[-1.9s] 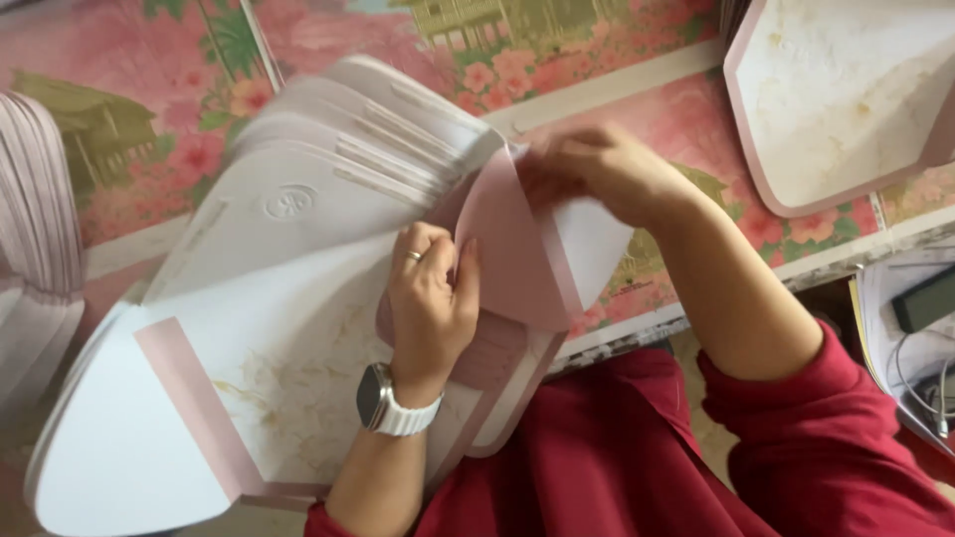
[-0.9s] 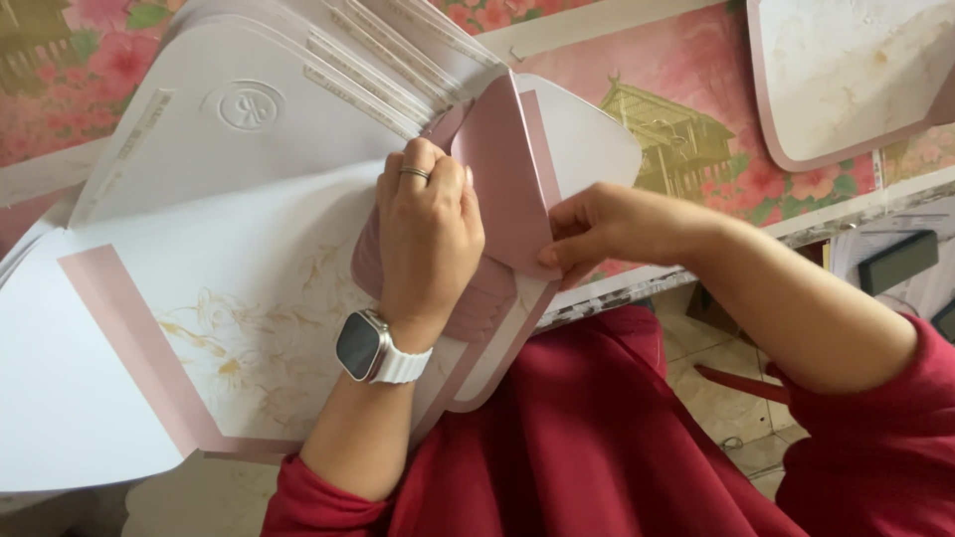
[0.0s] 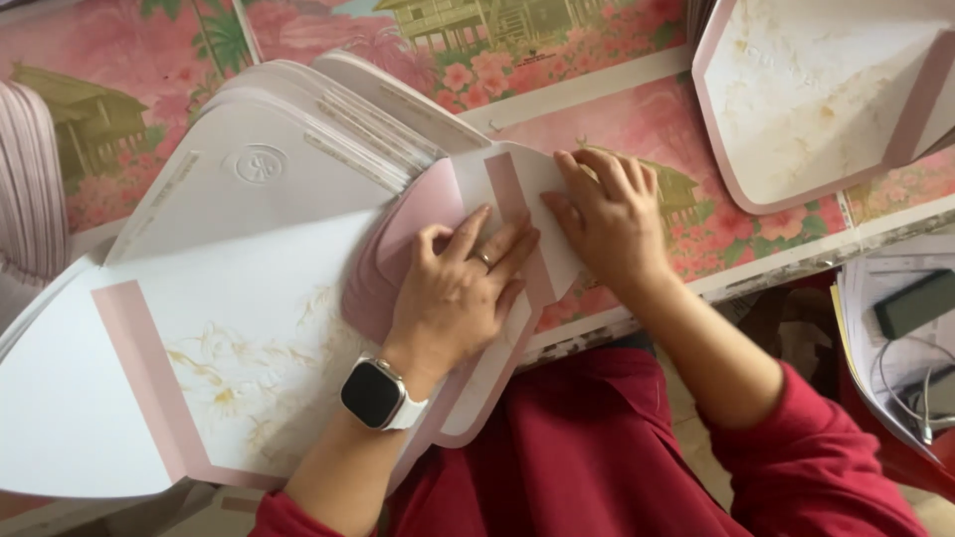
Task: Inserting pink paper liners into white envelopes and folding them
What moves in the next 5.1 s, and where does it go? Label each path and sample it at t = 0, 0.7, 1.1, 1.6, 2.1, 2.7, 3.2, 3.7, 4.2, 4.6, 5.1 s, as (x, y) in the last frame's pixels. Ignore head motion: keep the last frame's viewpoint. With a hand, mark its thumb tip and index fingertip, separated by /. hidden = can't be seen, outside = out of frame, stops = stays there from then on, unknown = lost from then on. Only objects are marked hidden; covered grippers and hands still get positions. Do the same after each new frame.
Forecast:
stack of pink and white unfolded envelopes: (298, 283) (295, 289) (298, 288) (298, 280) (295, 273) (299, 270) (313, 272) (291, 270) (281, 262) (286, 264) (278, 274)
left hand: (521, 282)/(537, 238) (502, 269)/(511, 259) (467, 226)/(430, 229) (446, 216)/(428, 247) (445, 216)/(430, 243) (446, 214)/(429, 241) (489, 250)/(509, 260) (516, 267)/(513, 236) (500, 267)/(511, 260) (442, 204)/(421, 221) (440, 207)/(417, 234)
right hand: (547, 195)/(560, 155) (512, 167)/(497, 120) (457, 201)/(447, 158) (490, 183)/(492, 179) (507, 244)/(504, 244) (527, 301)/(536, 312) (549, 195)/(570, 162) (555, 186)/(563, 161) (509, 167)/(498, 122) (452, 205)/(446, 143) (482, 181)/(476, 180)

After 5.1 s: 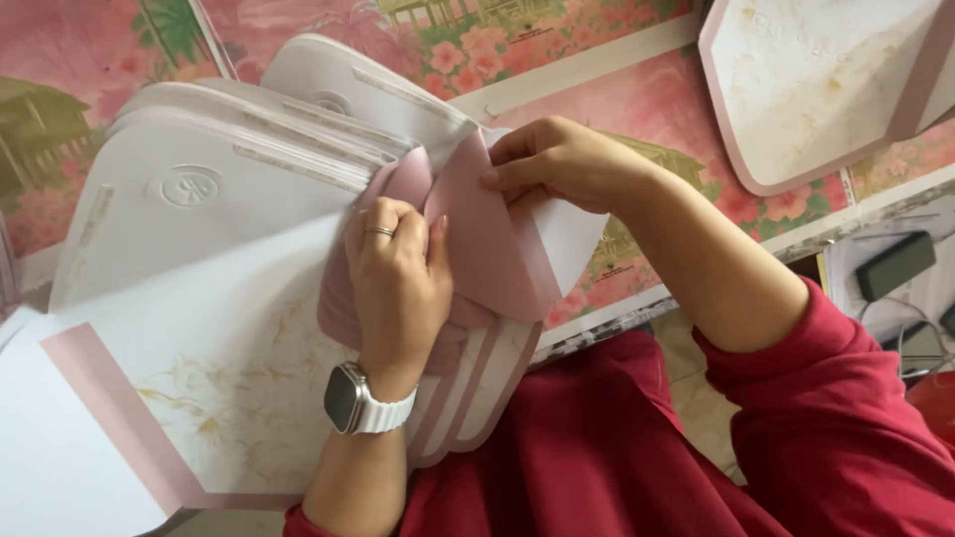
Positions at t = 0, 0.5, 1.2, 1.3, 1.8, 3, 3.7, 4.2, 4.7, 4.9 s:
stack of pink and white unfolded envelopes: (269, 298) (257, 289) (261, 286) (273, 289) (282, 304) (289, 306) (275, 298) (299, 354) (270, 347) (270, 347)
pink envelope with gold lettering: hidden hidden hidden hidden hidden (553, 194) (676, 203) (949, 204) (585, 234) (587, 236)
left hand: (443, 213)/(419, 244) (455, 218)/(425, 246) (437, 233)/(421, 249) (447, 248)/(418, 255) (474, 269)/(432, 260) (481, 264)/(503, 240) (557, 292)/(547, 277) (608, 416)/(598, 306) (549, 389)/(545, 369) (537, 382)/(542, 372)
right hand: (484, 180)/(475, 177) (503, 230)/(511, 233) (522, 299)/(543, 306) (526, 295)/(549, 304) (519, 303)/(529, 231) (553, 256)/(582, 272) (851, 226)/(873, 291) (742, 378)/(727, 347) (553, 387)/(528, 374) (558, 387)/(528, 371)

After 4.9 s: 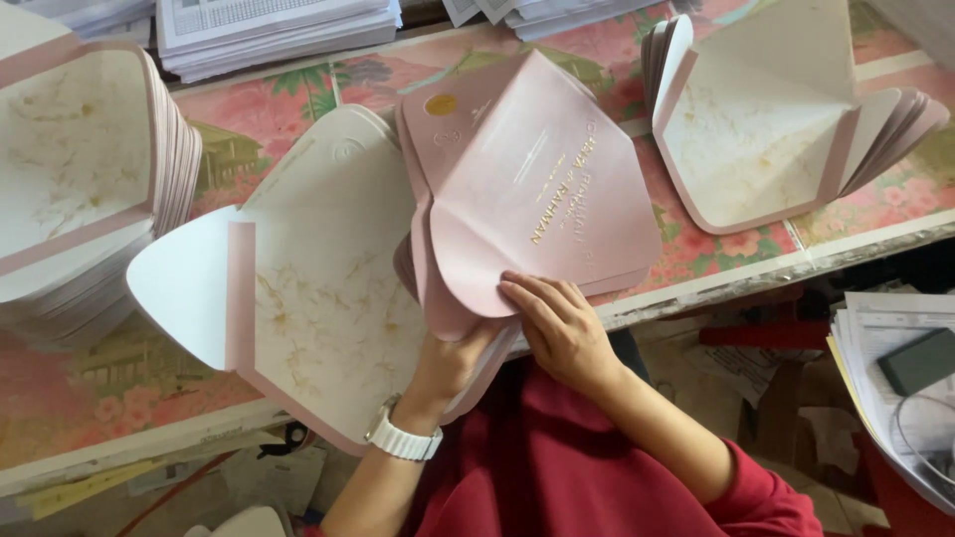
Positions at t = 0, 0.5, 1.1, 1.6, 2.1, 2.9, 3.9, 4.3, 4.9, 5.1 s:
stack of pink and white unfolded envelopes: (331, 280) (331, 280) (331, 280) (331, 280) (331, 280) (398, 269) (381, 267) (371, 267) (359, 272) (351, 261)
pink envelope with gold lettering: (537, 186) (553, 139) outside (765, 342) hidden hidden hidden hidden hidden hidden
pink envelope with gold lettering: (448, 172) (489, 215) (511, 201) (503, 177) (300, 172) (314, 241) hidden hidden hidden hidden
left hand: (509, 312)/(513, 303) (485, 297)/(480, 270) (477, 312)/(463, 282) (466, 306)/(447, 266) (236, 340)/(230, 351) (400, 235)/(426, 212) (524, 254)/(530, 232) (504, 268)/(504, 261) (518, 286)/(519, 256) (521, 279)/(528, 246)
right hand: (521, 308)/(497, 284) (672, 244)/(662, 219) (902, 400)/(926, 389) (795, 412)/(823, 405) (706, 341)/(703, 332) (657, 349)/(633, 358) (539, 233)/(537, 215) (542, 213)/(561, 183) (544, 209)/(560, 175) (555, 172)/(565, 181)

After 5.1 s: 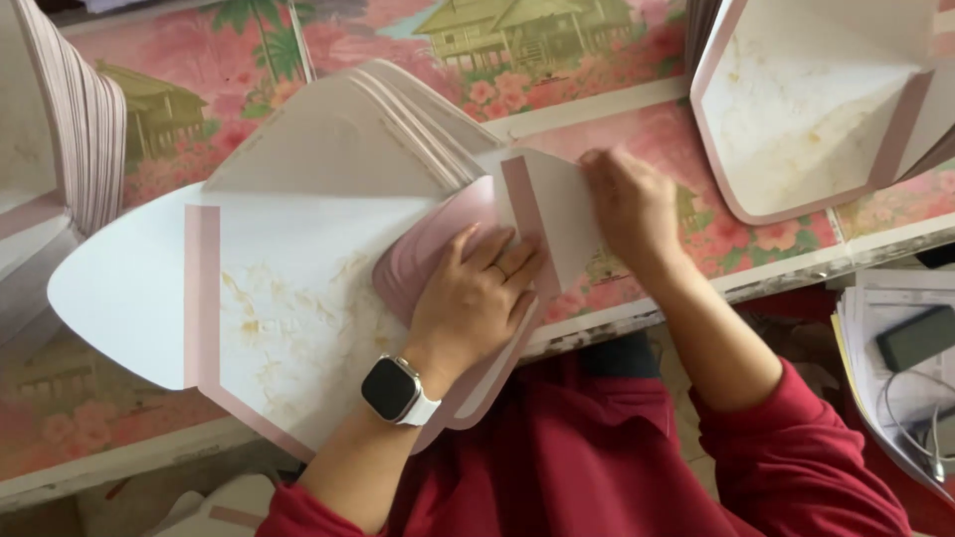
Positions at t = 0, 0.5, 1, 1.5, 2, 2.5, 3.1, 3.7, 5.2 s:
stack of pink and white unfolded envelopes: (336, 268) (339, 259) (347, 272) (332, 260) (328, 243) (340, 259) (306, 262) (297, 246) (294, 270)
left hand: (537, 294)/(547, 257) (510, 277)/(514, 263) (478, 204)/(452, 219) (456, 207)/(445, 216) (457, 204)/(448, 216) (467, 206)/(442, 203) (498, 273)/(504, 258) (507, 266)/(510, 253) (453, 217)/(442, 228)
right hand: (581, 165)/(590, 174) (502, 175)/(506, 136) (525, 135)/(509, 128) (505, 202)/(504, 198) (519, 257)/(521, 261) (538, 283)/(547, 287) (557, 201)/(577, 175) (508, 156)/(516, 113) (502, 211)/(505, 208)

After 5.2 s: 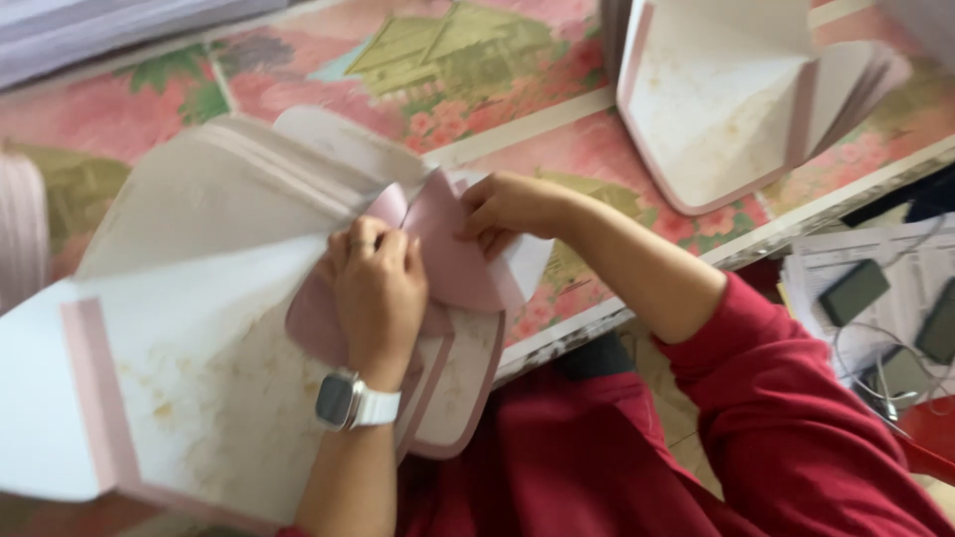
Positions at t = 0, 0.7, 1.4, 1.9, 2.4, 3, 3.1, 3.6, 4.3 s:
stack of pink and white unfolded envelopes: (254, 328) (255, 324) (291, 337) (230, 352) (240, 342) (227, 339) (235, 340) (249, 339) (233, 338)
left hand: (412, 250)/(402, 262) (414, 248)/(402, 253) (491, 299)/(502, 296) (490, 300)/(493, 264) (478, 289)/(488, 262) (421, 253)/(401, 264) (435, 253)/(398, 263) (412, 261)/(397, 271) (413, 260)/(399, 268)
right hand: (460, 236)/(462, 232) (494, 295)/(501, 300) (504, 219)/(515, 174) (512, 214)/(517, 179) (538, 150)/(506, 145) (439, 219)/(423, 190) (445, 201)/(416, 196) (454, 210)/(449, 205) (484, 269)/(479, 273)

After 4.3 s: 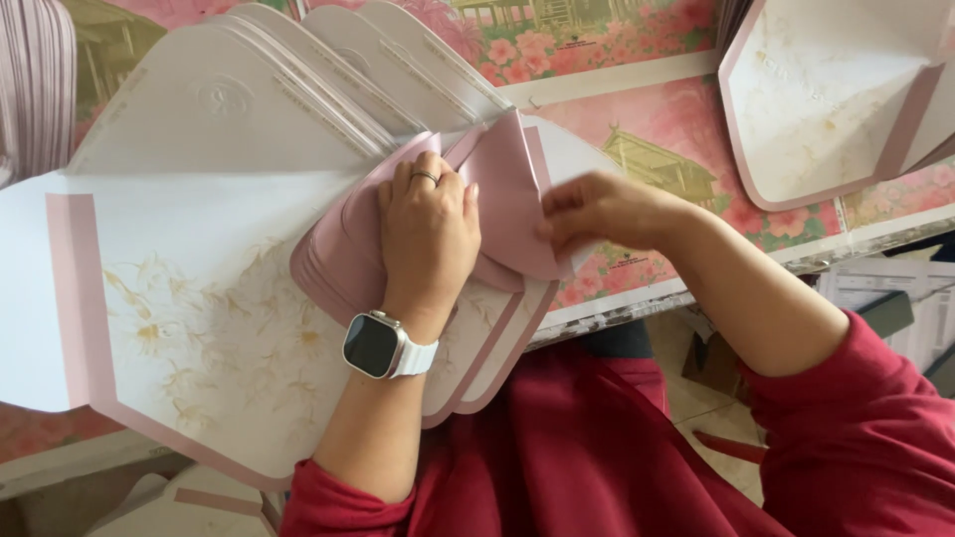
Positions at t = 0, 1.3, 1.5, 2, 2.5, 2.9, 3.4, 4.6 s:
stack of pink and white unfolded envelopes: (269, 239) (349, 242) (353, 236) (342, 249) (339, 230) (342, 232) (338, 240) (350, 234)
left hand: (472, 193)/(456, 199) (605, 282)/(603, 276) (608, 251)/(605, 235) (612, 255)/(630, 228) (604, 242)/(614, 226) (599, 238)/(611, 224) (608, 250)/(622, 218) (591, 252)/(587, 235)
right hand: (541, 219)/(532, 222) (645, 179)/(651, 161) (631, 183)/(664, 141) (654, 172)/(663, 150) (689, 107)/(641, 93) (704, 113)/(645, 109) (661, 179)/(663, 150) (631, 129)/(629, 91)

